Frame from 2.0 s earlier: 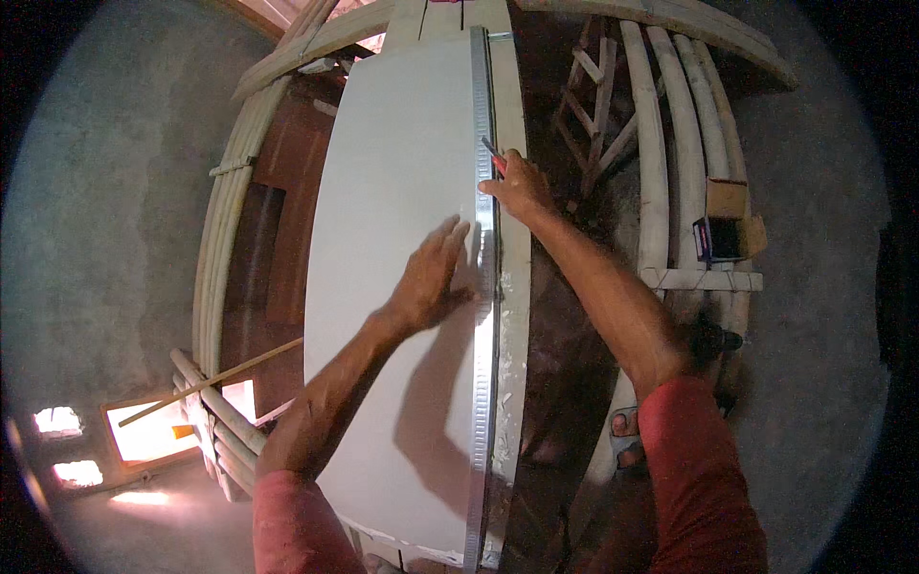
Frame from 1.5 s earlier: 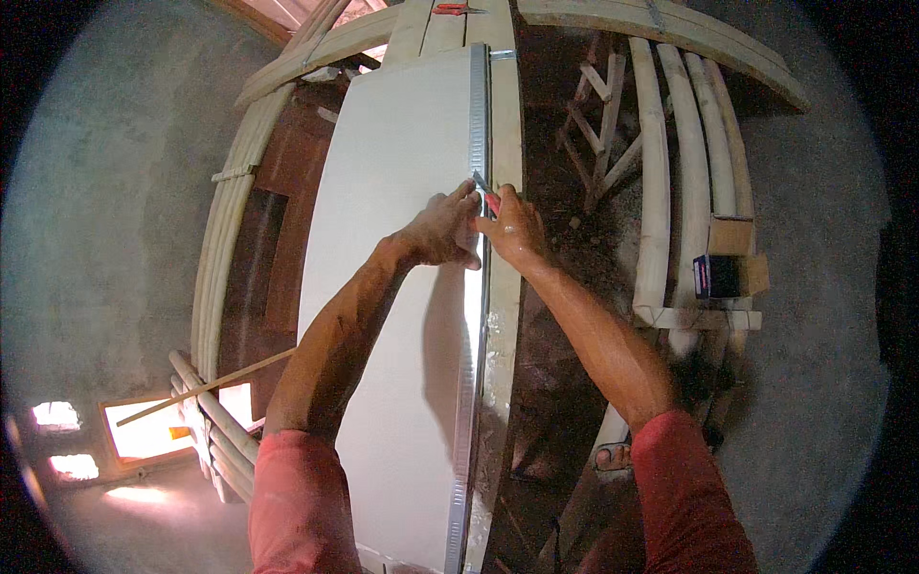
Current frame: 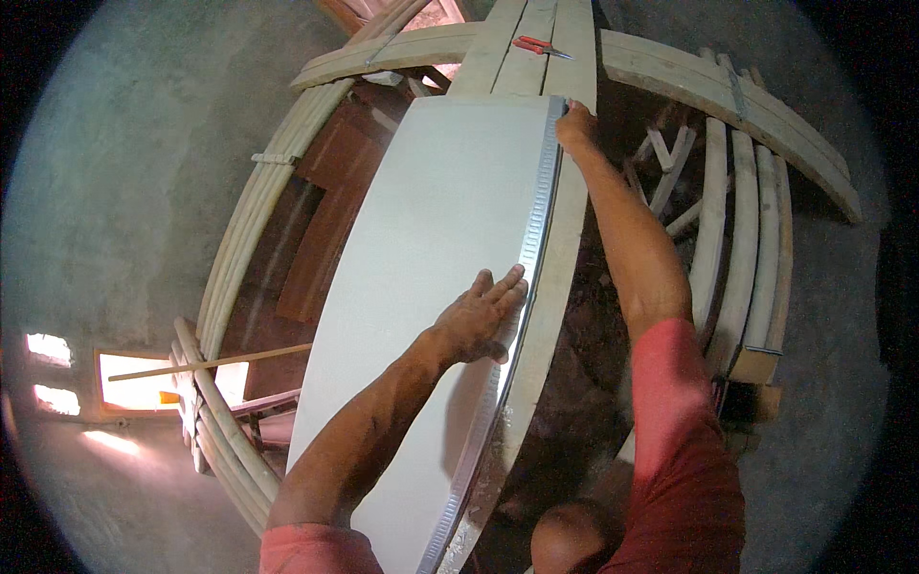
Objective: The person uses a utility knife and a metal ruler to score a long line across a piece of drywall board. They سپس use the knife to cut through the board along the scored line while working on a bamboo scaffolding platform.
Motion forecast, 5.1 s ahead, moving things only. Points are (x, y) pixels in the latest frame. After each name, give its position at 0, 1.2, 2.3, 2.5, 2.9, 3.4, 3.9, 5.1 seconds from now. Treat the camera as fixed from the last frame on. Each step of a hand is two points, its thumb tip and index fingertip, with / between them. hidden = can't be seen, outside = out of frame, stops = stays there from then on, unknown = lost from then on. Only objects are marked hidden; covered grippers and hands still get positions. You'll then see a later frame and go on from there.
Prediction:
red utility knife: (567, 109) (556, 104) (558, 172) (555, 191) (548, 233) (534, 290) (519, 351) (552, 368)
left hand: (500, 362)/(522, 282) (503, 361)/(526, 285) (504, 357)/(528, 285) (503, 355)/(530, 282) (507, 351)/(531, 281) (508, 342)/(531, 276) (510, 341)/(534, 275) (507, 330)/(527, 262)
right hand: (566, 117)/(568, 104) (555, 113)/(563, 114) (561, 183)/(566, 171) (558, 205)/(560, 185) (547, 248)/(554, 222) (534, 305)/(545, 273) (516, 374)/(531, 337) (549, 387)/(556, 353)

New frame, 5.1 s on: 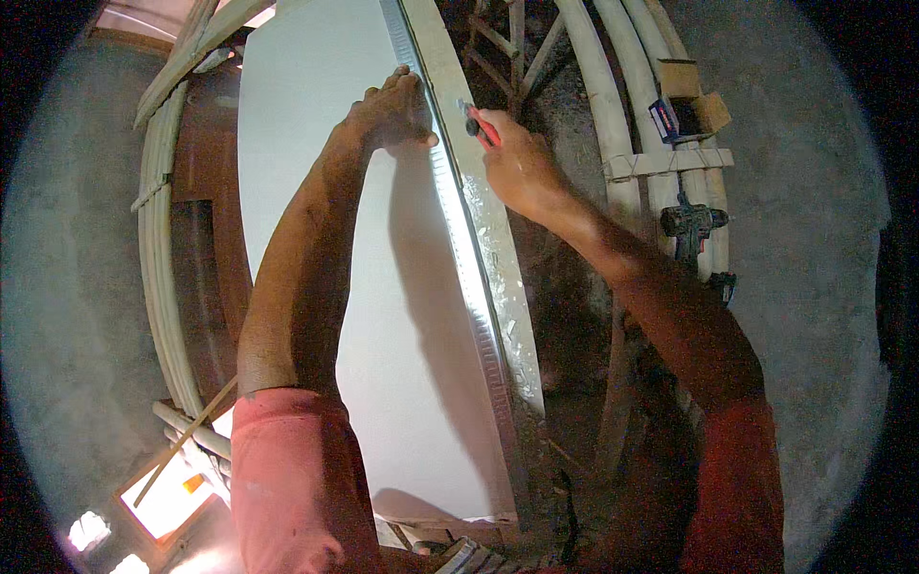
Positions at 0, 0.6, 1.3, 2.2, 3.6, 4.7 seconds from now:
red utility knife: (484, 128) (448, 121) (485, 244) (443, 138) (441, 124) (425, 52)
right hand: (493, 145)/(480, 114) (456, 133)/(452, 107) (517, 298)/(497, 243) (459, 163)/(454, 132) (454, 143)/(449, 106) (431, 69)/(430, 45)

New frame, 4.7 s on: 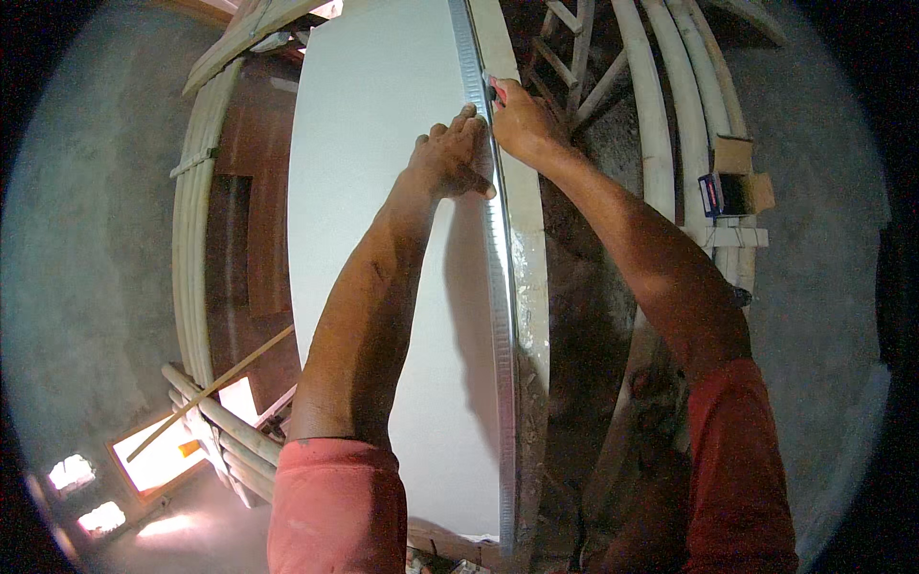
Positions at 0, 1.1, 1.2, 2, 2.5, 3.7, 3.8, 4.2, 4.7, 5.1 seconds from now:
red utility knife: (495, 93) (551, 265) (555, 202) (483, 80) (516, 225) (483, 37) (480, 42) (478, 49) (496, 136) (531, 283)
right hand: (499, 114)/(501, 86) (552, 267)/(536, 233) (551, 216)/(537, 183) (482, 101)/(493, 77) (521, 247)/(516, 204) (479, 47)/(484, 32) (479, 50)/(483, 35) (481, 63)/(491, 49) (500, 156)/(499, 124) (538, 284)/(527, 243)

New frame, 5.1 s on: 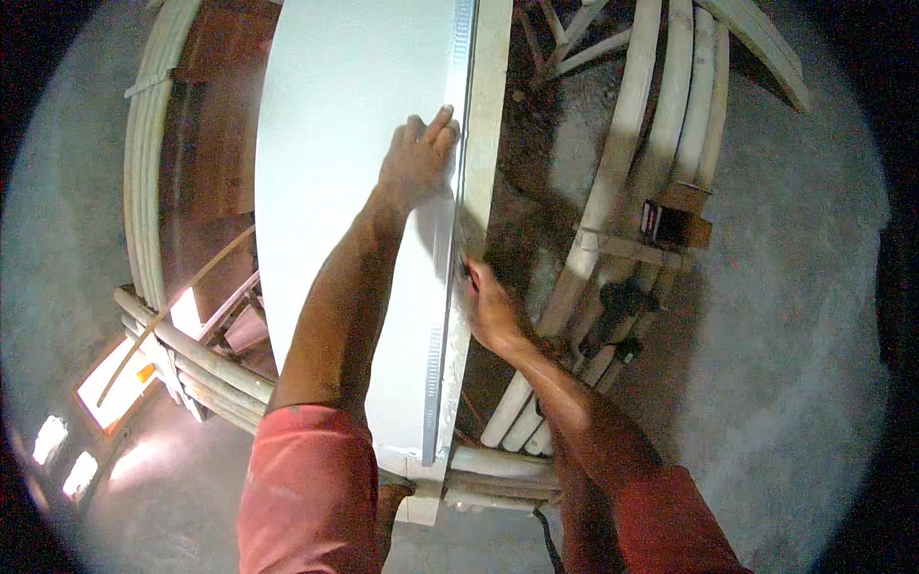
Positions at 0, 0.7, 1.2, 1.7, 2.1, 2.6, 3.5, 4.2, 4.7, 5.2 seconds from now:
red utility knife: (468, 274) (488, 25) (472, 53) (472, 191) (506, 18) outside (470, 139) outside outside (478, 28)
right hand: (474, 276)/(472, 239) (478, 38)/(487, 16) (472, 69)/(479, 49) (474, 212)/(468, 178) (498, 29)/(501, 9) outside (476, 149)/(471, 120) outside outside (476, 41)/(479, 36)

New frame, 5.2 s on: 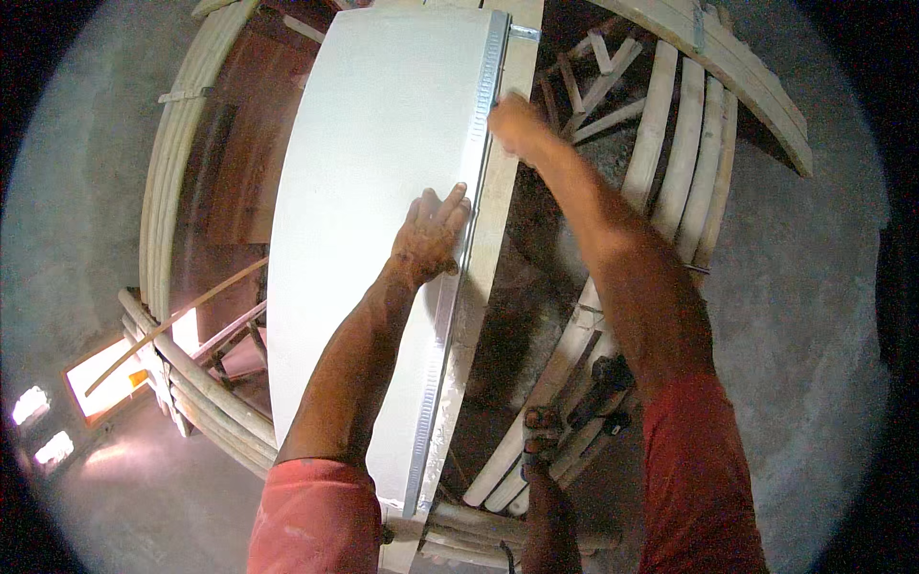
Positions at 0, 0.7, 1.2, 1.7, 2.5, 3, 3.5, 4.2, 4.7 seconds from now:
red utility knife: (498, 103) (521, 25) (510, 18) (501, 68) (482, 176) (542, 184) (506, 116) (493, 117) (586, 109)
right hand: (495, 116)/(498, 111) (517, 33)/(523, 20) (502, 31)/(513, 25) (497, 86)/(503, 88) (482, 192)/(492, 167) (529, 207)/(539, 183) (505, 141)/(517, 122) (491, 133)/(496, 106) (575, 123)/(582, 100)

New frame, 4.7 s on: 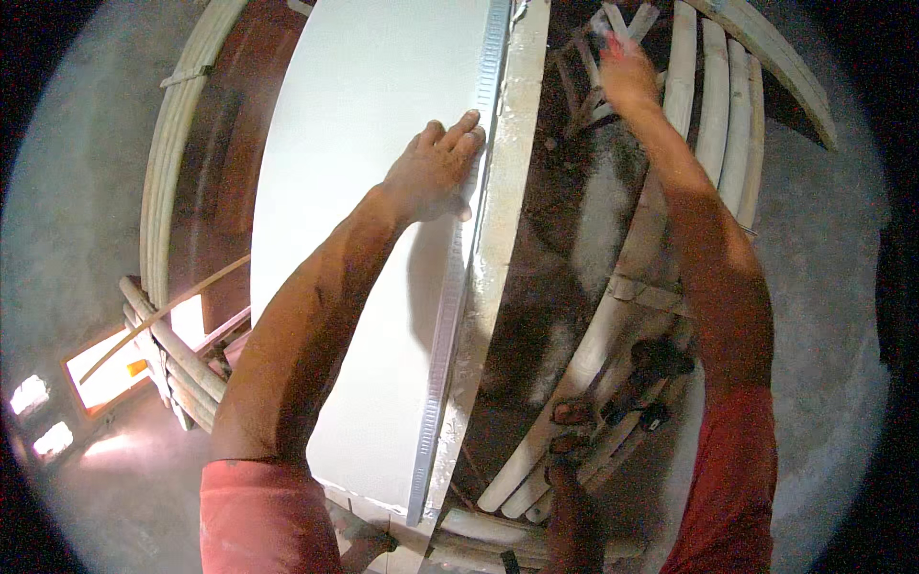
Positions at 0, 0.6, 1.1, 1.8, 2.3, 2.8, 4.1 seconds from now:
red utility knife: (612, 44) (512, 18) (497, 112) (474, 298) (520, 242) (499, 207) (448, 461)
right hand: (601, 58)/(605, 36) (509, 30)/(516, 19) (496, 130)/(504, 107) (469, 342)/(483, 289) (516, 280)/(525, 230) (494, 248)/(510, 193) (452, 488)/(456, 449)

